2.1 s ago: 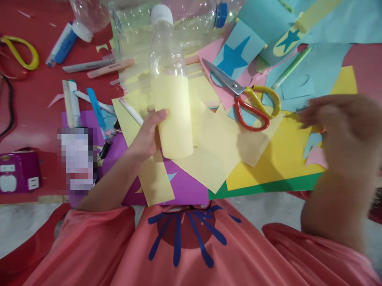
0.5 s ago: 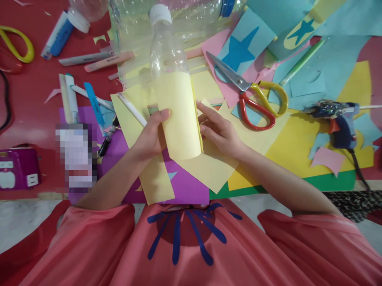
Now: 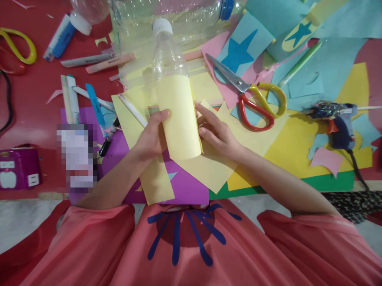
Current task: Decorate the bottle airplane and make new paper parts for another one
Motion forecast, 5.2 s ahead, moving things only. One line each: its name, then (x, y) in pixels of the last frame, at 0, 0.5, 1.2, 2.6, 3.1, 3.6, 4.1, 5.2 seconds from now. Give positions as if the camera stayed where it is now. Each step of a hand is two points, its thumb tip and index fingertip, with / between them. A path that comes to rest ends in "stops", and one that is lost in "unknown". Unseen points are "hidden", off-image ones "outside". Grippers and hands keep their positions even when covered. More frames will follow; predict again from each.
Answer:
clear bottle wrapped in yellow paper: (175, 98) (180, 104) (181, 107) (160, 91) (147, 86) (164, 92) (145, 83) (195, 96)
left hand: (173, 108)/(187, 111) (173, 113)/(188, 114) (175, 114)/(192, 113) (153, 95)/(177, 95) (140, 90)/(160, 87) (158, 100)/(176, 95) (145, 94)/(168, 82) (181, 114)/(181, 91)
right hand: (200, 130)/(186, 105) (199, 134)/(191, 103) (200, 131)/(192, 101) (196, 146)/(182, 122) (199, 148)/(183, 135) (207, 141)/(196, 117) (200, 147)/(192, 123) (192, 147)/(193, 121)

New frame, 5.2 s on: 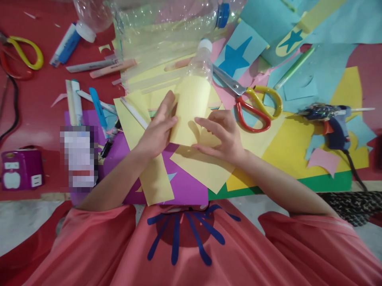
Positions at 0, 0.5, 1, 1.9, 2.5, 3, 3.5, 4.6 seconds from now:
clear bottle wrapped in yellow paper: (193, 98) (188, 69) (182, 93) (179, 77) stops
pale yellow paper strip: (152, 166) (152, 166) (152, 166) (152, 166) (151, 156) (138, 141) (139, 144) (190, 149)
white marker: (135, 114) (135, 114) (135, 114) (158, 122) (166, 128) (166, 128) (166, 128) (159, 127)
left hand: (180, 116)/(180, 95) (177, 128)/(157, 91) (135, 88)/(131, 72) (160, 140)/(166, 134) (147, 135)/(134, 117) (147, 130)/(133, 111) (135, 125)/(121, 112) (161, 114)/(167, 100)
right hand: (191, 147)/(191, 123) (199, 132)/(193, 116) (196, 134)/(187, 119) (205, 125)/(198, 101) (256, 79)/(209, 86) (254, 80)/(206, 89) (255, 77)/(210, 90) (211, 120)/(211, 94)

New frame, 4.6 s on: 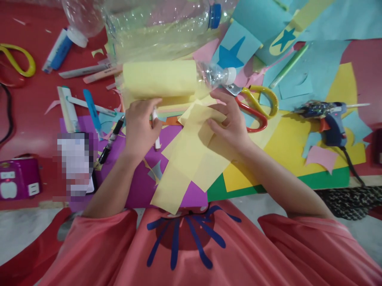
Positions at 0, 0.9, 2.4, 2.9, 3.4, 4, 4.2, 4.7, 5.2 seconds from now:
pale yellow paper strip: (187, 153) (186, 136) (196, 167) (198, 178) (193, 146) (190, 136) (190, 136) (190, 146) (188, 149)
white marker: (156, 130) (149, 123) stops
left hand: (158, 117)/(163, 103) (166, 117)/(169, 105) unknown
right hand: (208, 122)/(206, 96) (201, 132)/(184, 122) (207, 176)/(200, 173) (210, 186)/(202, 181) (202, 159)/(220, 165) (197, 126)/(200, 118) (197, 130)/(198, 122) (193, 131)/(195, 117) (191, 129)/(197, 123)

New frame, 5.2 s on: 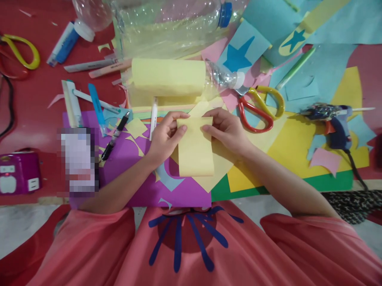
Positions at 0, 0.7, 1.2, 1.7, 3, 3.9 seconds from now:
pale yellow paper strip: (196, 146) (196, 147) (196, 146) (196, 146) (196, 155) (195, 156)
left hand: (191, 127)/(187, 120) (189, 125)/(188, 121) (188, 124)/(187, 123) (188, 124)/(193, 121) (191, 132)/(196, 124) (191, 130)/(196, 129)
right hand: (198, 126)/(203, 121) (201, 123)/(206, 123) (201, 122)/(207, 123) (204, 122)/(207, 124) (198, 131)/(201, 136) (199, 131)/(202, 137)

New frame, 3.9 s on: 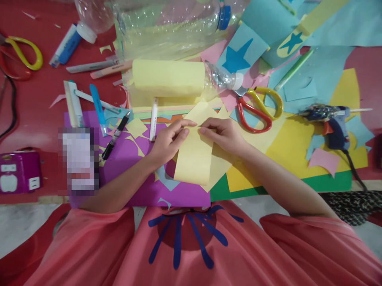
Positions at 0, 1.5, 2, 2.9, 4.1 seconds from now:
pale yellow paper strip: (195, 156) (206, 104) (207, 102) (211, 98) (213, 97)
left hand: (191, 130)/(196, 129) (174, 119)/(168, 106) (176, 118)/(176, 115) (178, 120)/(177, 113) (178, 125)/(174, 101)
right hand: (198, 131)/(202, 137) (244, 94)/(239, 109) (247, 92)/(241, 108) (250, 91)/(240, 107) (251, 91)/(240, 105)

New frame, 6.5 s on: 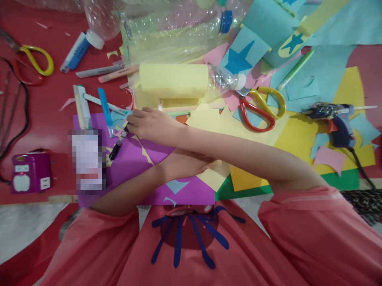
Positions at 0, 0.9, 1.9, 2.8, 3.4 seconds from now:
pale yellow paper strip: (206, 123) (205, 130) (205, 132) (205, 132) (207, 141)
black pen: (119, 141) (251, 133) (254, 126) (253, 128) (247, 123)
left hand: (206, 163)/(218, 156) (210, 165)/(222, 155) (208, 165)/(220, 154) (208, 163)/(219, 150) (197, 144)/(197, 122)
right hand: (132, 128)/(133, 133) (223, 114)/(213, 112) (229, 106)/(223, 102) (227, 116)/(213, 108) (225, 114)/(213, 105)

